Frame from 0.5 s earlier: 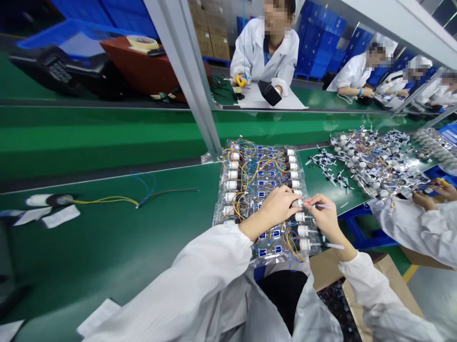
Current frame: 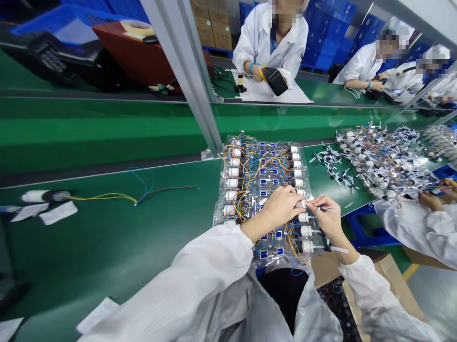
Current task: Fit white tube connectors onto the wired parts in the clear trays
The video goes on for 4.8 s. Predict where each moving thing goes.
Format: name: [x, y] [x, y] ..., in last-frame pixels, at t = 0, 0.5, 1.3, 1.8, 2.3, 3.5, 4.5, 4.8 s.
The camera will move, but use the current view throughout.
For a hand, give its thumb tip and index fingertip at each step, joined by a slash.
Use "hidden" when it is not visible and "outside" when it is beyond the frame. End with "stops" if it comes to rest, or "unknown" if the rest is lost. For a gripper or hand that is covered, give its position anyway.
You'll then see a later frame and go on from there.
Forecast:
white tube connector with black joint: [321, 208] [318, 210] [318, 208] [322, 217] stops
white tube connector with black joint: hidden hidden hidden hidden [336, 175] [316, 196] stops
left hand: [306, 211]/[304, 203] [306, 210]/[304, 204] [305, 210]/[305, 203] [313, 207]/[306, 199] [304, 202]/[304, 195] stops
right hand: [309, 204]/[314, 207] [308, 206]/[311, 208] [307, 205]/[314, 207] [348, 182]/[341, 185] [335, 175]/[336, 177] [306, 196]/[309, 195] stops

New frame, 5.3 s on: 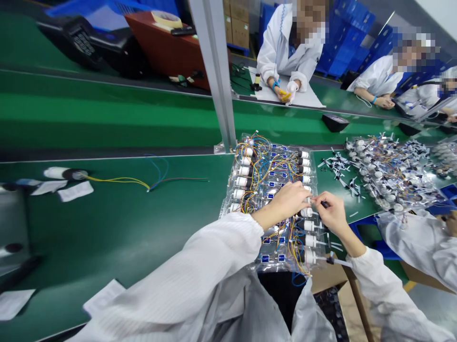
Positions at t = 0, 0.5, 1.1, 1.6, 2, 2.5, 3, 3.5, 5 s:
white tube connector with black joint: [323, 203] [335, 211] stops
white tube connector with black joint: hidden hidden [340, 184] [338, 182] [323, 185] [319, 191] stops
left hand: [310, 205]/[310, 200] [310, 199]/[311, 198] [310, 195]/[314, 187] [309, 195]/[311, 189] stops
right hand: [314, 201]/[315, 207] [347, 183]/[346, 183] [344, 187]/[343, 185] [339, 185]/[338, 186] [318, 185]/[317, 185] [315, 191]/[312, 190] [313, 190]/[316, 190] [313, 191]/[316, 193] [311, 192]/[315, 196]

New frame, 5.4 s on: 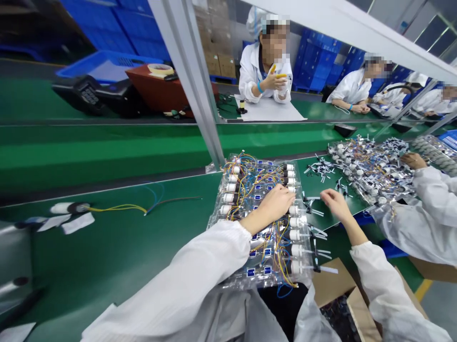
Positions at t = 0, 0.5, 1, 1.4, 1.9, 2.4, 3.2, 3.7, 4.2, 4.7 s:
white tube connector with black joint: hidden [311, 198] [306, 180] [303, 188] [303, 190] [303, 189] [303, 190] [301, 188] [307, 190] [307, 190]
left hand: [295, 197]/[294, 200] [293, 193]/[296, 193] [293, 194]/[295, 188] [293, 192]/[294, 186] [294, 192]/[295, 186] [295, 191]/[296, 187] [295, 191]/[295, 187] [296, 192]/[295, 190] [290, 183]/[294, 184] [295, 184]/[295, 183]
right hand: [322, 192]/[321, 195] [310, 205]/[307, 206] [300, 180]/[300, 180] [296, 188]/[297, 189] [296, 188]/[297, 189] [295, 189]/[297, 191] [295, 189]/[299, 191] [294, 190]/[294, 190] [329, 182]/[328, 185] [325, 183]/[326, 184]

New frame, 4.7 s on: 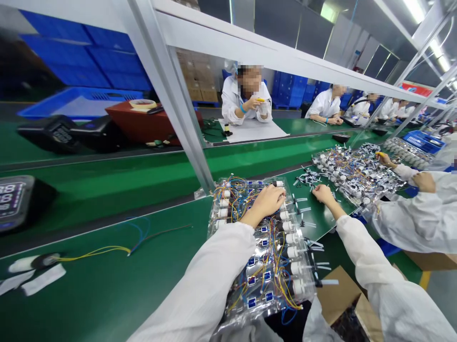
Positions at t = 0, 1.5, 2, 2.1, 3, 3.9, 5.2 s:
white tube connector with black joint: [313, 189] [301, 179] [292, 191] [292, 191] [289, 193] [290, 194] [294, 194]
right hand: [313, 192]/[314, 193] [299, 179]/[298, 178] [286, 191]/[285, 192] [285, 193]/[285, 193] [283, 195]/[293, 196] [285, 196]/[291, 198] [307, 189]/[310, 192]

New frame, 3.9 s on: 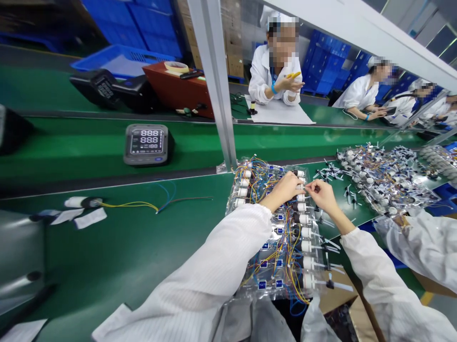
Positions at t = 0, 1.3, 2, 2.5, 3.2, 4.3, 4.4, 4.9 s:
white tube connector with black joint: hidden hidden [327, 190] [312, 177] [309, 177] [311, 178] [311, 178] [314, 181]
left hand: [307, 191]/[304, 188] [309, 186]/[307, 181] [304, 183]/[304, 178] stops
right hand: [307, 188]/[313, 192] [328, 186]/[331, 189] [325, 188]/[329, 189] [306, 178]/[304, 178] [305, 177]/[307, 178] [306, 179]/[308, 179] [305, 179]/[310, 180] [319, 172]/[318, 172]

